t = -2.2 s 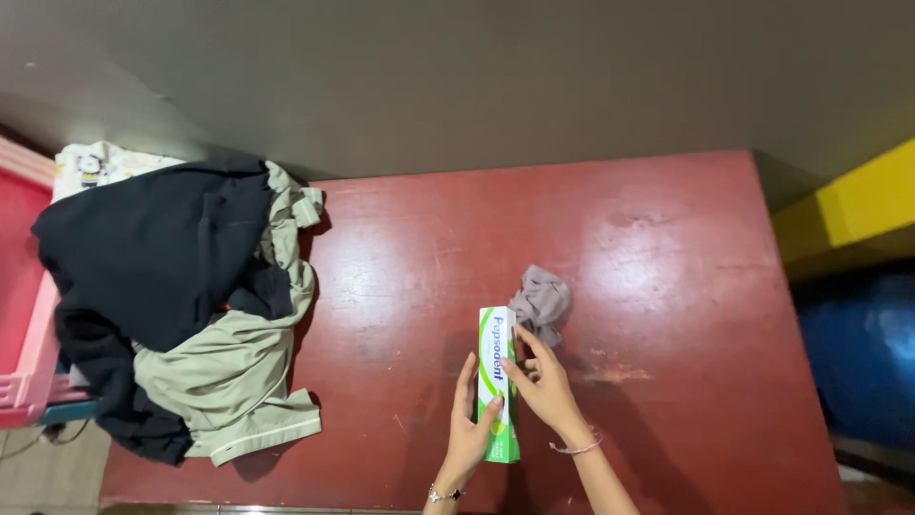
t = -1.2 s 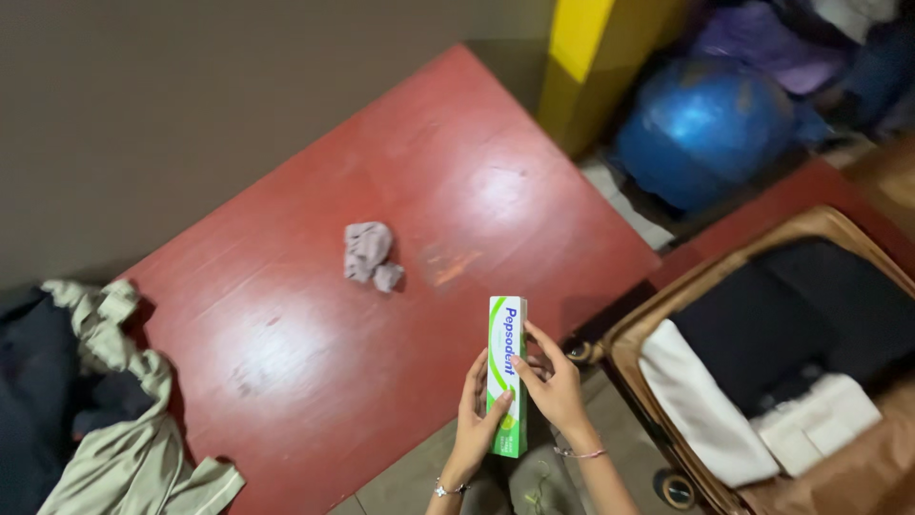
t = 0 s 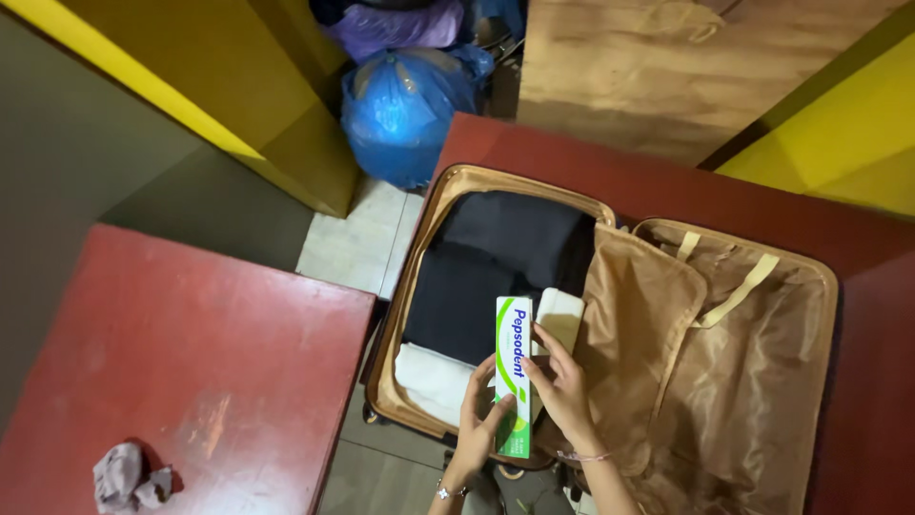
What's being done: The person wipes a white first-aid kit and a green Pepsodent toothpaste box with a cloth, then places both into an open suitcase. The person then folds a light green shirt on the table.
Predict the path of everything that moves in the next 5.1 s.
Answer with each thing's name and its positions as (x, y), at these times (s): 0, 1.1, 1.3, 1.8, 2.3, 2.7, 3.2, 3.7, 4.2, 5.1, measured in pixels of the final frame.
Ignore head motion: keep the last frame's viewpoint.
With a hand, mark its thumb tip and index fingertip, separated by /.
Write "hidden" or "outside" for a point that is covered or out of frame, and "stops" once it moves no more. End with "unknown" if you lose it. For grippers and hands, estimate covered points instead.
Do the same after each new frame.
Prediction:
green and white Pepsodent toothpaste box: (513, 375) (569, 340) (551, 343) (520, 339) (517, 336) (511, 336) (514, 333) (517, 347) (480, 301) (479, 376)
left hand: (511, 397)/(497, 358) (506, 364)/(512, 334) (494, 368)/(495, 326) (484, 377)/(501, 338) (511, 379)/(512, 335) (501, 374)/(509, 336) (521, 324)/(521, 275) (536, 329)/(530, 293) (443, 260)/(439, 256) (447, 375)/(429, 347)
right hand: (523, 364)/(534, 327) (585, 333)/(600, 314) (568, 331)/(583, 311) (529, 334)/(545, 308) (523, 338)/(536, 303) (515, 338)/(527, 302) (535, 335)/(547, 303) (499, 360)/(545, 316) (502, 333)/(513, 299) (503, 396)/(498, 365)

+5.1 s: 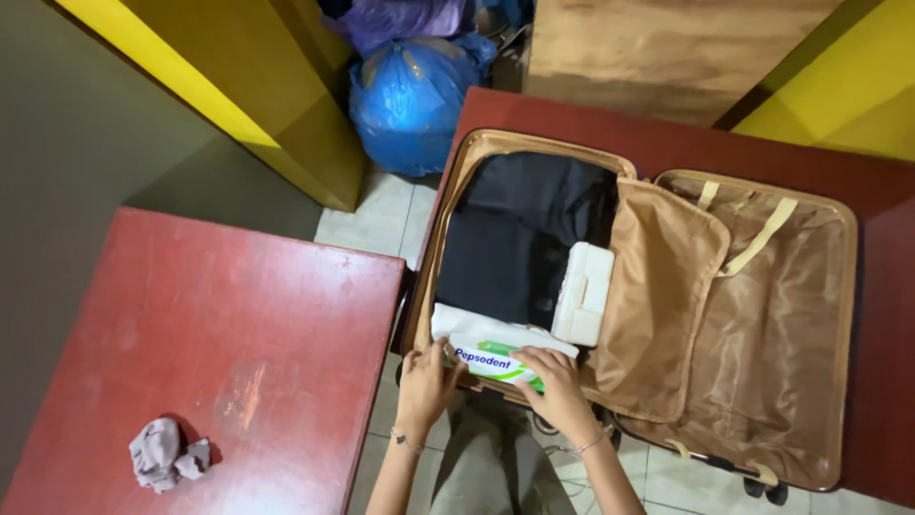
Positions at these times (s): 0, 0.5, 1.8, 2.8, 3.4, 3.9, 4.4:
green and white Pepsodent toothpaste box: (495, 363) (499, 382) (516, 379) (517, 370) (512, 369) (508, 367) (504, 366)
left hand: (463, 364)/(444, 337) (467, 392)/(466, 376) (487, 385)/(501, 369) (485, 373)/(497, 360) (486, 389)/(486, 388) (483, 388)/(485, 376) (483, 393)/(477, 378)
right hand: (519, 383)/(513, 352) (525, 400)/(514, 386) (562, 396)/(541, 368) (555, 390)/(553, 383) (539, 400)/(539, 394) (535, 399)/(531, 392) (532, 398)/(541, 388)

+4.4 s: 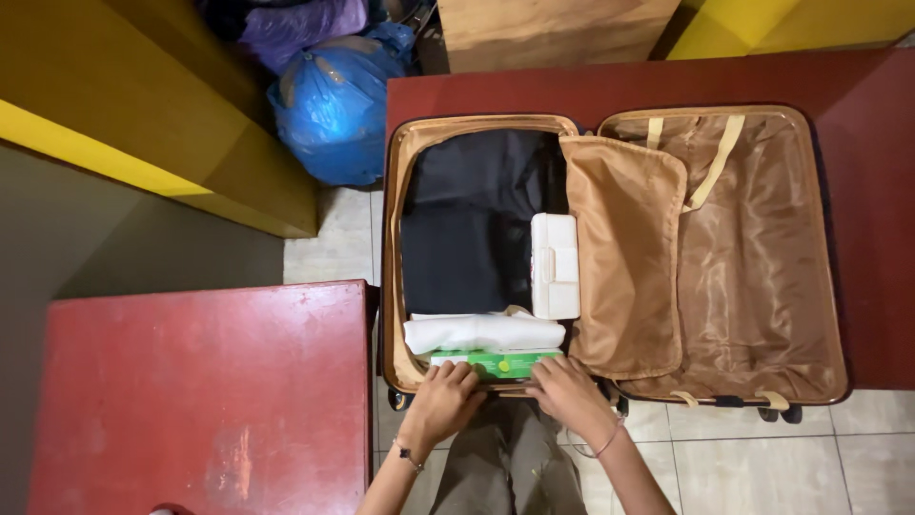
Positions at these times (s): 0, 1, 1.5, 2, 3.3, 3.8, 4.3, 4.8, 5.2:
left hand: (481, 397)/(472, 383) (453, 366)/(446, 363) (488, 383)/(502, 364) (511, 376)/(507, 367) (489, 391)/(471, 350) (446, 434)/(421, 405) outside outside outside
right hand: (532, 390)/(538, 377) (557, 369)/(560, 364) (537, 375)/(537, 360) (547, 375)/(547, 363) (519, 387)/(532, 334) (524, 373)/(535, 323) (401, 415)/(379, 379) (304, 514)/(264, 492) outside

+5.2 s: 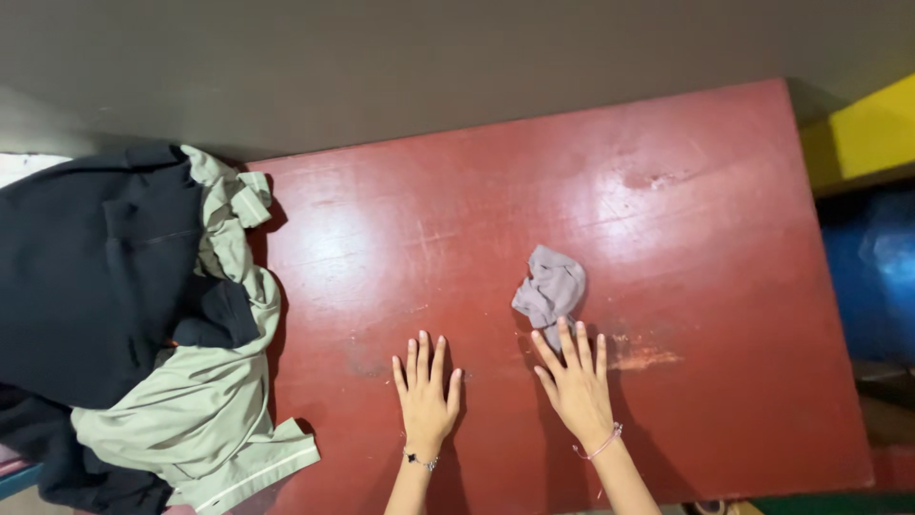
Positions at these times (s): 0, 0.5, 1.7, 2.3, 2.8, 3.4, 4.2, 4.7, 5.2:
small mauve wiping cloth: (552, 292) (578, 252) (694, 150) stops
light green shirt: (193, 408) (193, 408) (193, 408) (193, 408) (233, 389) (421, 305) (464, 298) (485, 290) (526, 263)
left hand: (457, 372)/(438, 339) (461, 328)/(447, 302) (347, 373)/(321, 355) (249, 412)/(212, 402) (316, 405)/(311, 390) (256, 358)/(229, 346) (417, 349)/(398, 329) (445, 359)/(432, 352) (490, 321)/(483, 294)
right hand: (536, 368)/(536, 331) (562, 309)/(554, 275) (481, 311)/(480, 267) (335, 378)/(318, 341) (366, 333)/(362, 316) (537, 291)/(551, 269) (558, 336)/(570, 299) (587, 307)/(584, 274) (661, 267)/(660, 237)

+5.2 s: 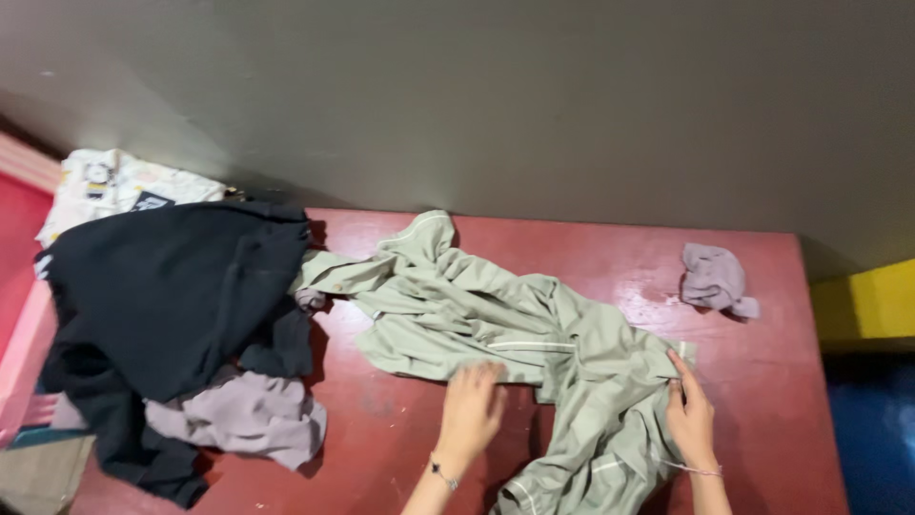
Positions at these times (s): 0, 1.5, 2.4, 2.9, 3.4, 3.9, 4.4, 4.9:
light green shirt: (543, 348) (549, 376) (522, 369) (487, 406) (454, 480) outside (451, 489) (492, 434)
left hand: (500, 394)/(498, 367) (529, 378)/(524, 375) (459, 369)/(458, 364) (441, 420)/(427, 401) (402, 458)/(396, 442) (392, 458)/(374, 471) (423, 421)/(431, 373) (447, 366)/(427, 361)
right hand: (672, 384)/(674, 354) (732, 398)/(746, 376) (608, 390)/(619, 367) (578, 431)/(586, 409) (565, 501)/(565, 472) (590, 477)/(589, 464) (610, 436)/(617, 397) (632, 391)/(641, 381)

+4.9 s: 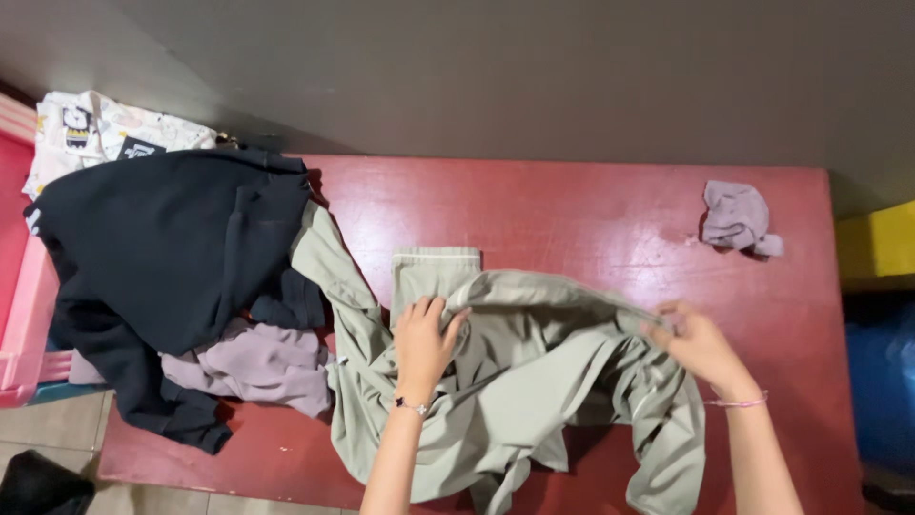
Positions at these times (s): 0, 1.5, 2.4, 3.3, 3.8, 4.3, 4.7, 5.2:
light green shirt: (522, 375) (522, 300) (572, 303) (515, 325) (521, 332) (529, 328) (521, 328) (554, 322)
left hand: (465, 313)/(444, 308) (488, 365)/(470, 333) (486, 319)/(476, 282) (386, 352)/(352, 358) (393, 373)/(374, 350) (382, 401)/(394, 374) (375, 397)/(370, 380) (361, 360)/(361, 333)
right hand: (650, 329)/(659, 319) (566, 346)/(581, 308) (572, 363)/(614, 340) (560, 347)/(580, 320) (642, 378)/(658, 347) (484, 489)/(506, 466) (569, 452)/(575, 437) (712, 444)/(721, 425)

